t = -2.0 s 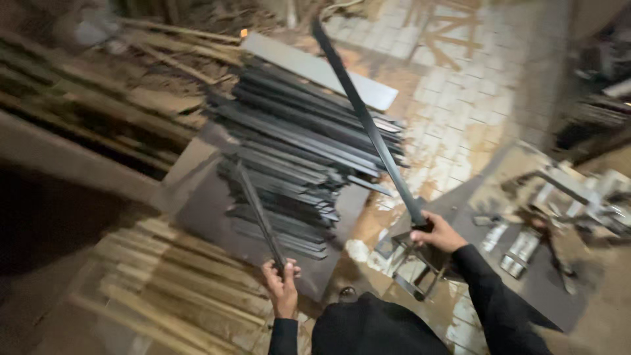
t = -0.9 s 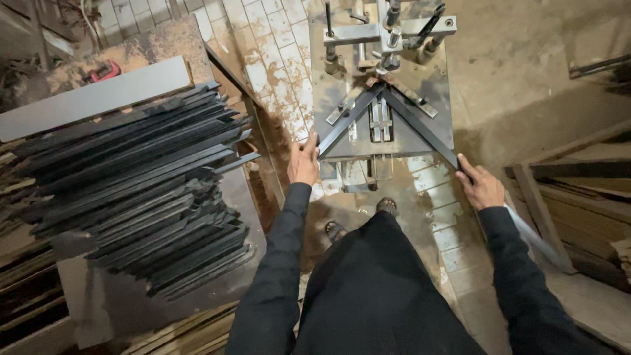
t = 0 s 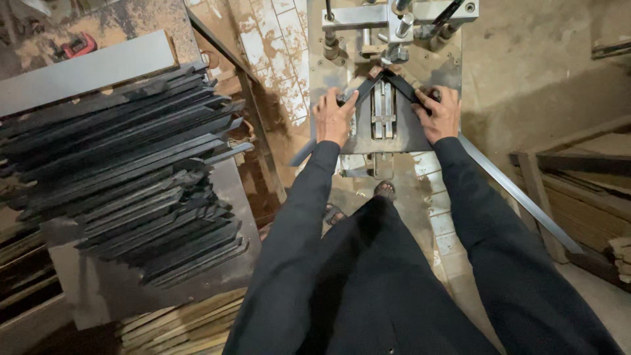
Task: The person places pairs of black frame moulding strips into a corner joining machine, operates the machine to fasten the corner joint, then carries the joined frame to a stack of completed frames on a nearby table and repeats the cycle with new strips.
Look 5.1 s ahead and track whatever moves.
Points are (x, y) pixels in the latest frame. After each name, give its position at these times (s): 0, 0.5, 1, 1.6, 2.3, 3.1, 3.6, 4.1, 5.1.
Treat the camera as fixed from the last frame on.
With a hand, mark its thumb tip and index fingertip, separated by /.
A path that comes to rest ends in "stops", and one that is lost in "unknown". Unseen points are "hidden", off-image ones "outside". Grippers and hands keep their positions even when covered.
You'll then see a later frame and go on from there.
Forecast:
long black moulding strip: (471, 150) (471, 147) (472, 147) (475, 159) outside hidden hidden hidden hidden
left hand: (352, 111)/(357, 92) (357, 106)/(359, 89) (357, 103)/(359, 93) (308, 160)/(310, 138) (372, 171)/(359, 151) (362, 208)/(350, 195) (251, 230)/(236, 238) (191, 207)/(175, 231) (198, 218)/(204, 219)
right hand: (412, 106)/(416, 90) (412, 107)/(415, 92) (411, 104)/(414, 89) (494, 191)/(512, 180) outside unknown

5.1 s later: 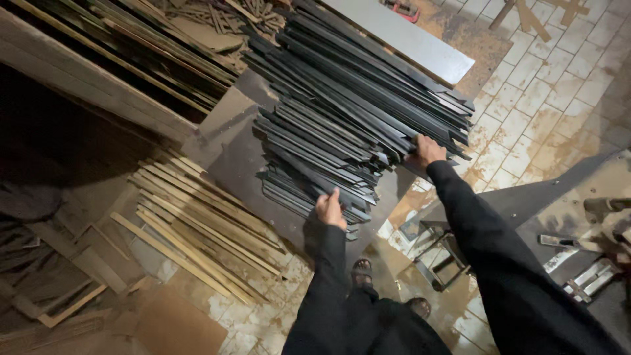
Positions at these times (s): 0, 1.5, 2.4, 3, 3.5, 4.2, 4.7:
short black moulding strip: (308, 177) (515, 258) (524, 249) (522, 250) (525, 250) stops
long black moulding strip: (357, 110) outside outside outside outside stops
left hand: (337, 186)/(336, 190) (457, 256)/(476, 240) (487, 249)/(505, 234) (488, 250)/(506, 235) (487, 251)/(506, 236) (490, 253)/(508, 238) (535, 259)/(571, 262)
right hand: (404, 146)/(412, 136) outside outside outside/(609, 353) (600, 341)/(616, 335) (597, 317)/(615, 311) (593, 317)/(611, 311)

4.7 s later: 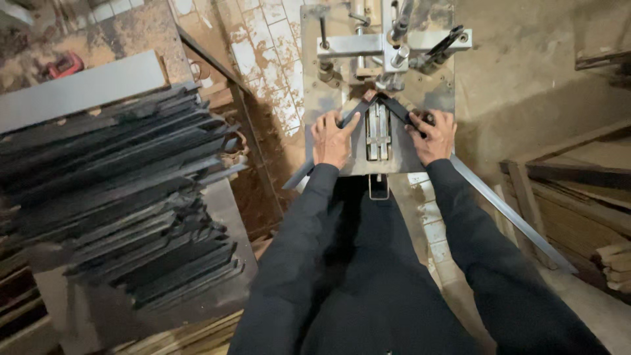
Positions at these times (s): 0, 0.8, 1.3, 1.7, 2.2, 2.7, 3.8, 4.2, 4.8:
short black moulding strip: (332, 139) (332, 145) (363, 171) hidden hidden hidden hidden hidden hidden
long black moulding strip: (468, 176) (472, 193) (499, 206) outside outside hidden hidden hidden hidden
short black moulding strip: hidden hidden hidden hidden hidden hidden (145, 247) (186, 275) (180, 206)
long black moulding strip: hidden hidden hidden hidden hidden hidden (121, 182) (133, 172) (279, 142)
left hand: (342, 137)/(357, 116) (334, 153)/(338, 134) (328, 213)/(323, 194) (385, 204)/(384, 194) (368, 212)/(364, 200) (299, 228)/(281, 222) (180, 229)/(170, 242) (236, 282)/(226, 281) (213, 259)/(195, 248)
right hand: (407, 130)/(410, 116) (437, 167)/(451, 146) (550, 274)/(568, 268) outside outside (565, 178)/(589, 170) (209, 174)/(184, 157) (207, 150)/(218, 138) (329, 175)/(324, 152)

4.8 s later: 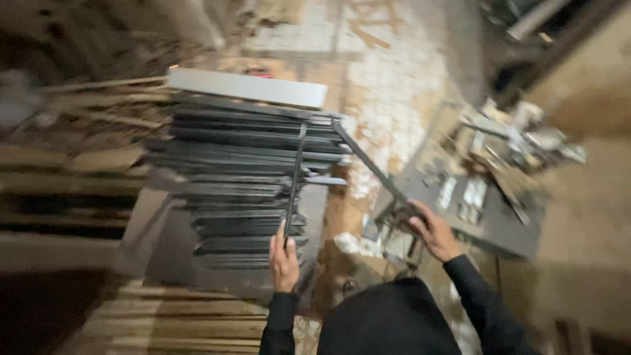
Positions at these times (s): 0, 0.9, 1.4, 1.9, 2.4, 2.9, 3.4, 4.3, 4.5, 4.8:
short black moulding strip: (294, 185) (421, 198) (429, 193) (431, 194) (427, 195) (418, 198) (563, 207) hidden hidden hidden
long black moulding strip: (383, 179) (546, 285) (555, 282) (549, 280) (551, 280) (541, 287) outside outside hidden hidden
left hand: (291, 241)/(283, 224) (396, 212)/(402, 197) (424, 202)/(442, 191) (452, 192)/(462, 178) (450, 194)/(458, 180) (388, 218)/(389, 201) (423, 237)/(412, 216) (432, 275)/(426, 252) (416, 278)/(407, 259) (341, 267)/(325, 256)
right hand: (412, 223)/(415, 204) (533, 273)/(541, 260) (503, 223)/(509, 210) (498, 224)/(504, 211) (497, 222)/(503, 209) outside/(596, 354) outside outside outside (544, 278)/(563, 267)

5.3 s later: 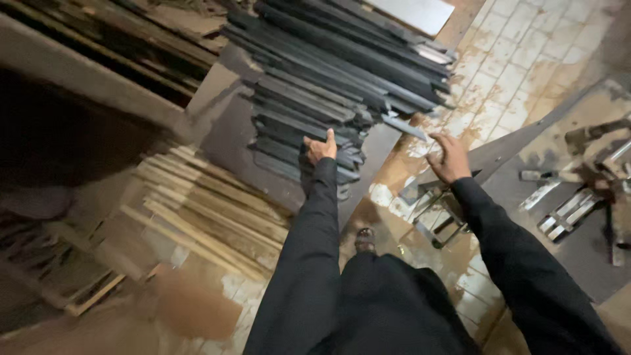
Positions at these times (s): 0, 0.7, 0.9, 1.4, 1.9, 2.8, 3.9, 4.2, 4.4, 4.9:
short black moulding strip: (301, 136) (296, 137) (288, 161) (300, 157) (459, 145) (515, 186) (519, 184) (523, 183) (512, 187) (498, 207)
long black moulding strip: hidden (337, 53) (340, 60) (387, 91) (557, 249) (594, 327) (603, 318) (607, 319) (604, 336) outside
left hand: (332, 126)/(299, 135) (328, 149)/(322, 148) (317, 186)/(313, 187) (303, 203)/(298, 197) (409, 177)/(418, 158) (477, 189)/(499, 179) (528, 193)/(555, 191) (537, 193)/(551, 193) (531, 198)/(552, 193) (440, 214)/(448, 201)
right hand: (423, 153)/(428, 130) (399, 79)/(400, 73) (397, 86)/(399, 85) (449, 190)/(453, 186) (539, 272)/(571, 260) (586, 274)/(606, 269) (580, 237)/(597, 230) (584, 236)/(599, 228) (581, 247)/(601, 236) outside

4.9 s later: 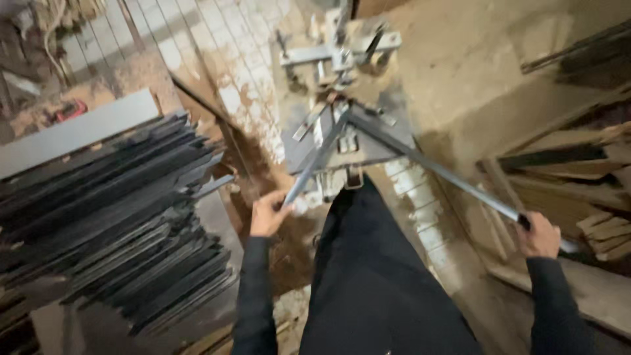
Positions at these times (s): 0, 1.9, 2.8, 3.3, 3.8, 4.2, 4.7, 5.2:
short black moulding strip: hidden hidden (158, 274) (182, 285) outside outside (179, 246) (308, 148)
long black moulding strip: hidden hidden hidden (103, 214) (123, 200) (117, 195) (281, 127) (439, 179)
left hand: (293, 207)/(288, 193) (297, 236)/(279, 233) (182, 245)/(158, 275) (224, 273)/(216, 274) outside outside (208, 282)/(191, 276) (285, 181)/(288, 158)
right hand: (511, 218)/(520, 211) (520, 149)/(536, 135) (227, 196)/(207, 180) (178, 184)/(151, 177) (154, 186)/(155, 179) (162, 176)/(161, 168) (304, 163)/(294, 143) (408, 162)/(410, 147)

